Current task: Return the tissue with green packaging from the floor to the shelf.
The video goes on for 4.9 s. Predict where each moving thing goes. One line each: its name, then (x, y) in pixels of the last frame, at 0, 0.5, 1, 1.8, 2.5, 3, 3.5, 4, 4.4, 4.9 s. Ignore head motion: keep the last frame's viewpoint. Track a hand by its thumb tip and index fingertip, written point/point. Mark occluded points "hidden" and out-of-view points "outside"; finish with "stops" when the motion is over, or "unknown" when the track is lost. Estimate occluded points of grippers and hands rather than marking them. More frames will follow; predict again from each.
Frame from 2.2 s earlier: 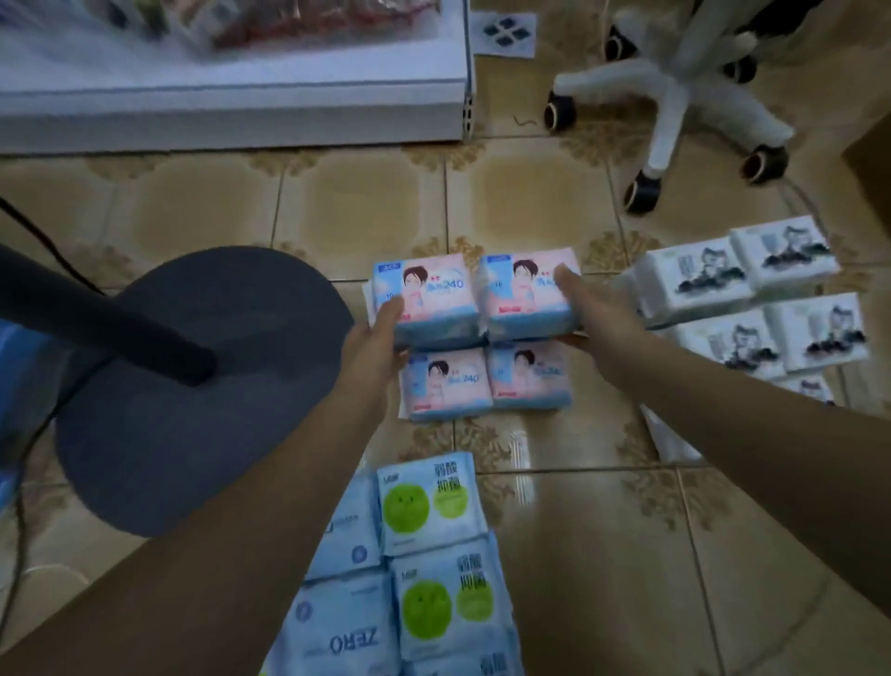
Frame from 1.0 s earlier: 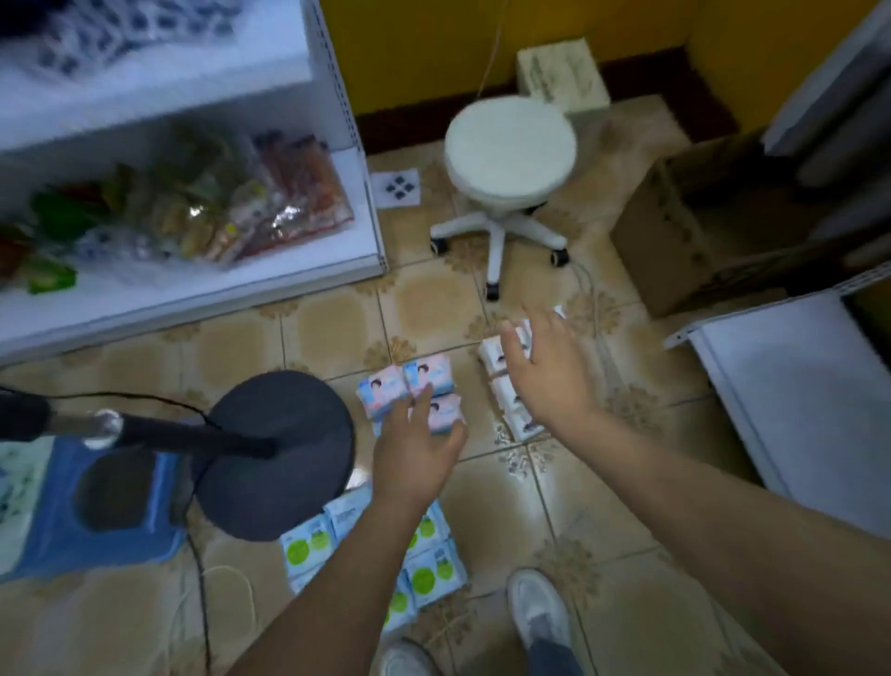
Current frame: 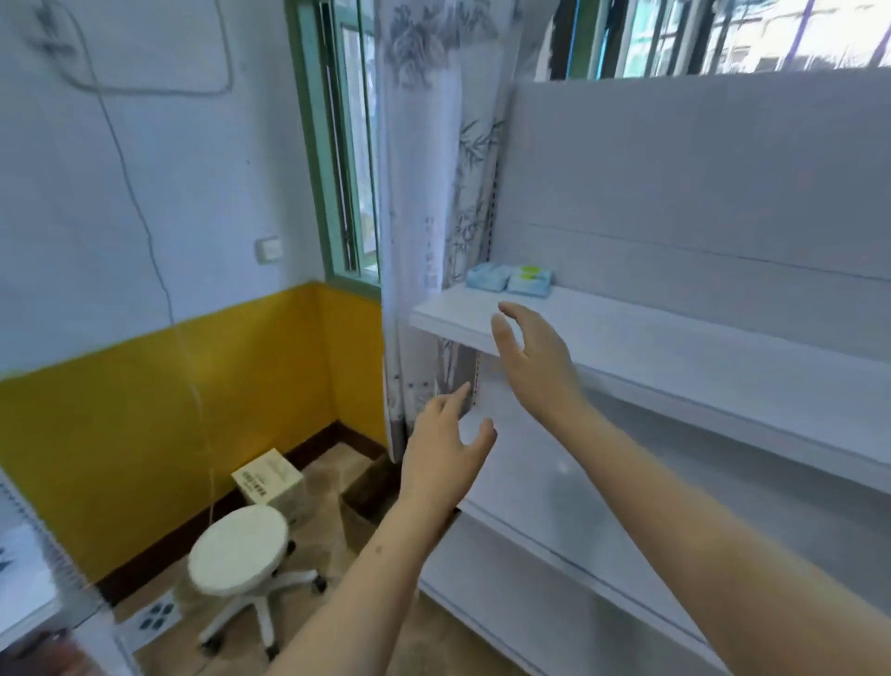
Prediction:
light blue tissue pack with green circles: (487, 277) (487, 277) (497, 271) (514, 248) (530, 264) (531, 261) (530, 268) (531, 267) (538, 237) (500, 235)
light blue tissue pack with green circles: (529, 282) (529, 282) (529, 282) (529, 282) (529, 282) (529, 282) (548, 285) (556, 275) hidden hidden
left hand: (489, 414)/(466, 375) (544, 293)/(522, 273) (507, 273)/(489, 256) (493, 218)/(521, 240) (521, 255)/(520, 259) (526, 265)/(516, 250) (529, 250)/(527, 245) (525, 265)/(530, 260) (538, 228)/(534, 232) (494, 227)/(492, 233)
right hand: (496, 318)/(499, 306) (596, 252)/(596, 247) (549, 264)/(559, 254) (533, 240)/(538, 228) (547, 255)/(547, 261) (534, 249)/(538, 252) (538, 266)/(533, 239) (541, 250)/(553, 255) (542, 219)/(541, 224) (512, 217)/(504, 222)

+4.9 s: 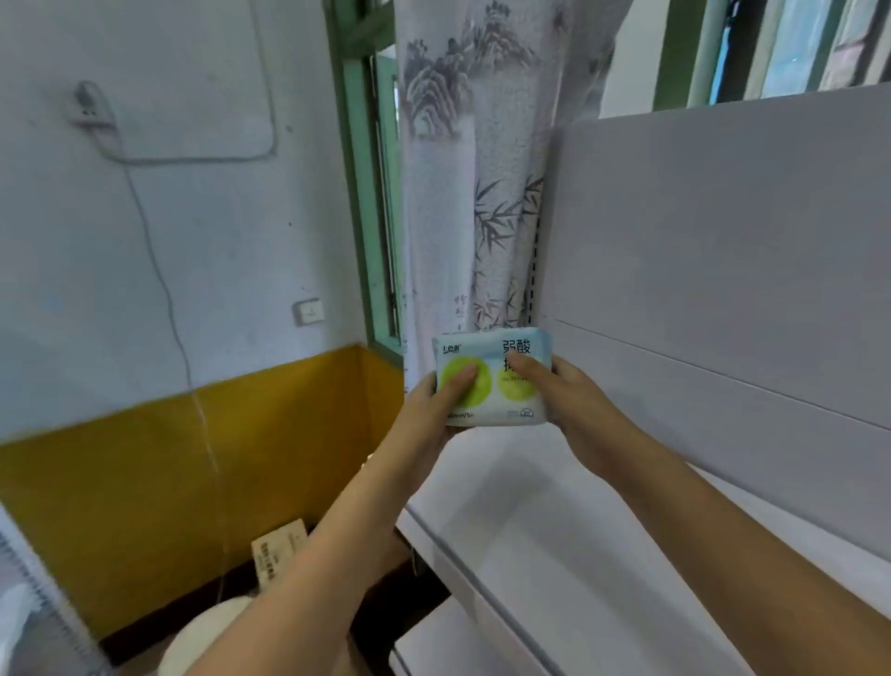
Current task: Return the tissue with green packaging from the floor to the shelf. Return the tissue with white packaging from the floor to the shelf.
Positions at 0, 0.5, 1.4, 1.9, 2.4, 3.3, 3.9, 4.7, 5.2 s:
light blue tissue pack with green circles: (491, 376) outside hidden hidden outside outside stops
left hand: (475, 368)/(482, 368) outside unknown
right hand: (507, 353)/(499, 355) outside unknown

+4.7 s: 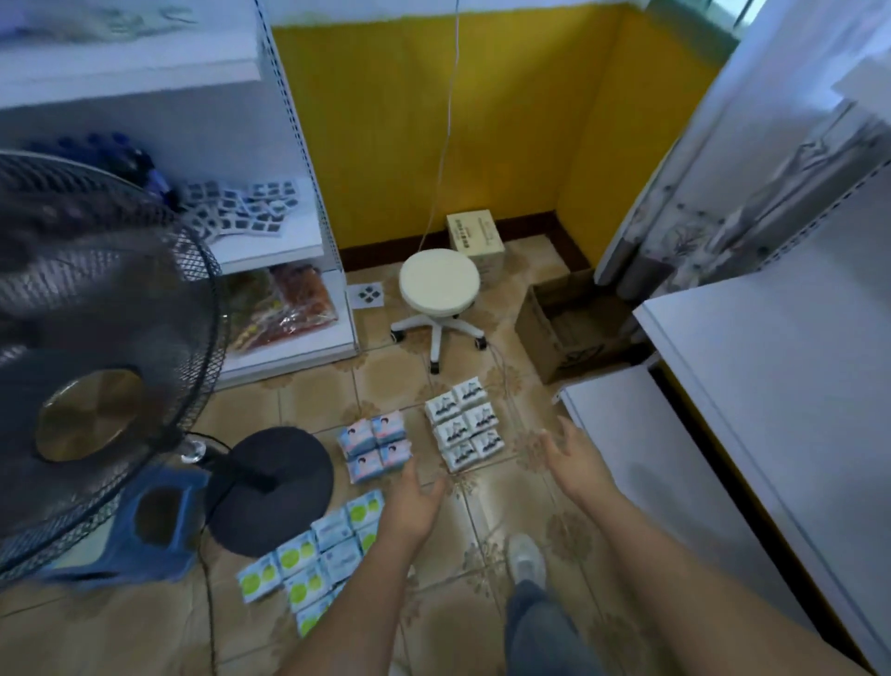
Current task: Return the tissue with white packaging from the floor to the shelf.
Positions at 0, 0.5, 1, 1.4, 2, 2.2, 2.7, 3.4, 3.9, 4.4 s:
white tissue pack with cat print: (461, 456) (461, 456) (461, 456) (461, 454) (464, 442) (462, 376) (606, 49) outside outside outside
white tissue pack with cat print: (487, 443) (487, 443) (487, 443) (486, 442) (502, 422) (505, 365) (727, 56) outside outside outside
left hand: (443, 466)/(412, 448) (469, 410)/(446, 416) (463, 460)/(459, 465) (462, 448)/(457, 457) (464, 436)/(462, 444) (462, 373)/(462, 378) (622, 47)/(584, 73) outside outside outside
right hand: (539, 430)/(556, 420) (539, 390)/(545, 386) (497, 435)/(506, 428) (485, 439)/(498, 440) (498, 421)/(502, 424) (500, 361)/(506, 365) (725, 51)/(723, 68) outside outside outside

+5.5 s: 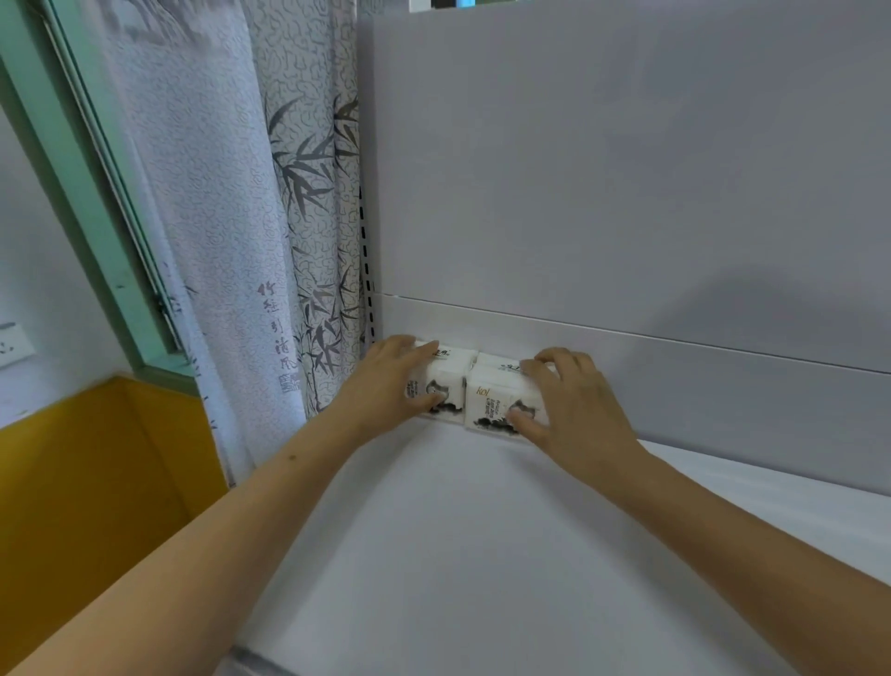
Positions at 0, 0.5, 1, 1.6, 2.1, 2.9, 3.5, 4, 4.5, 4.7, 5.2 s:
white tissue pack with cat print: (439, 383) (434, 362) stops
white tissue pack with cat print: (504, 396) (513, 376) stops
white tissue pack with cat print: outside outside outside outside outside outside outside (260, 533) (392, 425) (404, 414) (408, 411)
white tissue pack with cat print: outside outside outside outside outside outside outside (414, 503) (513, 439) (507, 433) (492, 427)
left hand: (440, 392)/(432, 338) (320, 420)/(289, 389) outside outside outside outside outside (246, 555)/(244, 503) (392, 441)/(382, 409) (398, 437)/(396, 406) (396, 423)/(386, 380)
right hand: (512, 413)/(530, 369) (331, 375)/(343, 341) outside outside outside outside outside (395, 533)/(451, 426) (507, 461)/(546, 401) (501, 459)/(550, 397) (481, 457)/(523, 399)

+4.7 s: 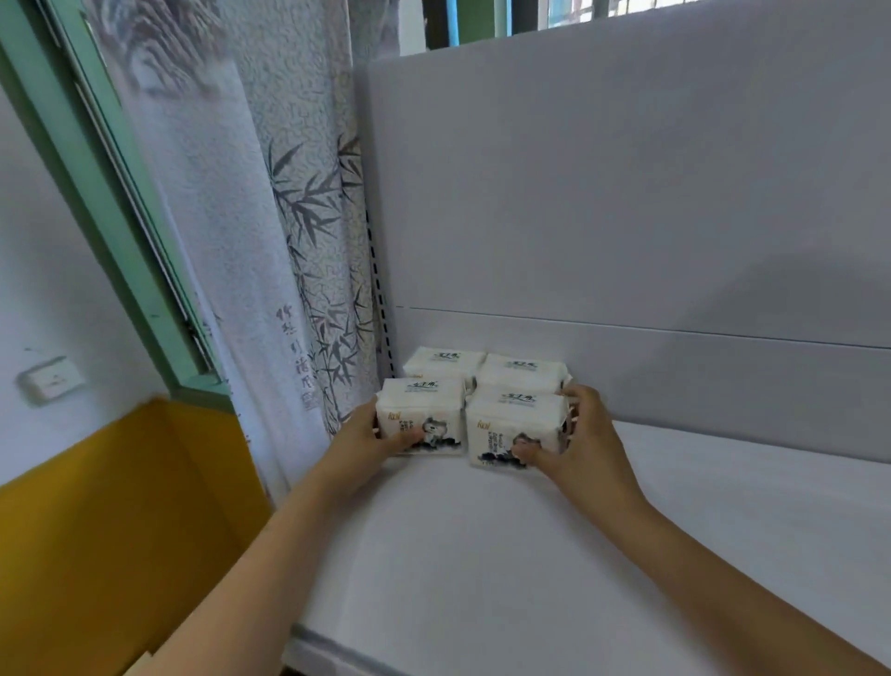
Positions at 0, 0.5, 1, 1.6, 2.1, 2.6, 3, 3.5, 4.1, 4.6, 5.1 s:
white tissue pack with cat print: (422, 415) (425, 412) (428, 397) stops
white tissue pack with cat print: (517, 426) (503, 422) (510, 409) stops
white tissue pack with cat print: outside outside outside outside outside outside outside outside outside (334, 491) (390, 464)
white tissue pack with cat print: outside outside outside outside outside outside outside outside outside (465, 490) (498, 492)
left hand: (417, 436)/(413, 408) (414, 423)/(402, 385) (185, 509)/(170, 488) outside outside outside outside outside outside (367, 531)/(280, 417) (394, 496)/(367, 423)
right hand: (512, 450)/(554, 390) (493, 449)/(528, 394) (149, 660)/(194, 561) outside outside outside outside outside outside (456, 522)/(539, 374) (503, 522)/(525, 461)

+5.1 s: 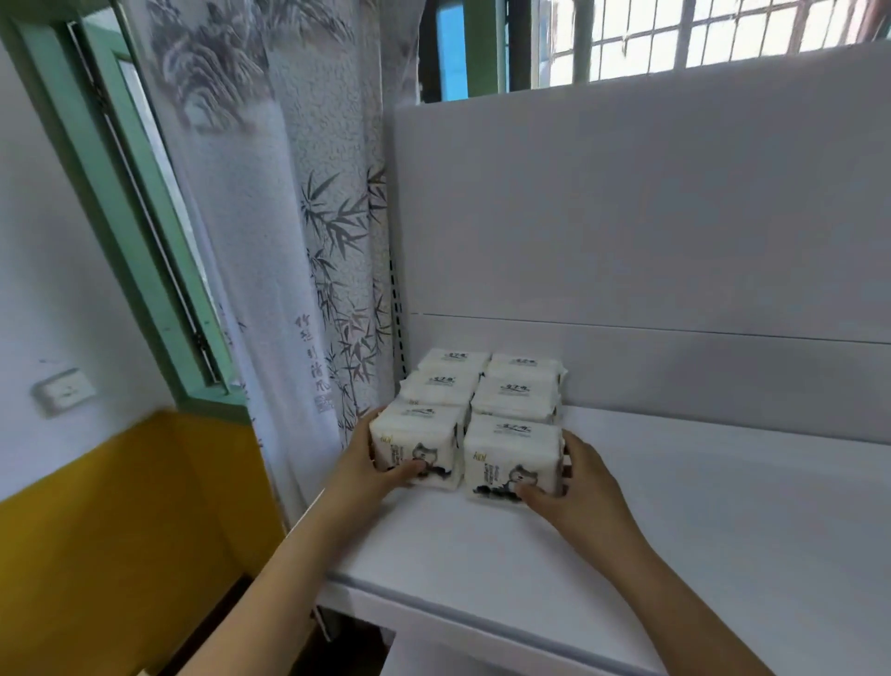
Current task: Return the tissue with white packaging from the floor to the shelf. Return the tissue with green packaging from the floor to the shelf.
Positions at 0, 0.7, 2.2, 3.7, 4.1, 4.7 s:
white tissue pack with cat print: (514, 459) (506, 442) hidden hidden hidden hidden
left hand: (421, 471)/(395, 410) (420, 463)/(407, 414) outside outside outside outside
right hand: (517, 487)/(534, 435) (512, 466)/(534, 426) outside outside outside outside

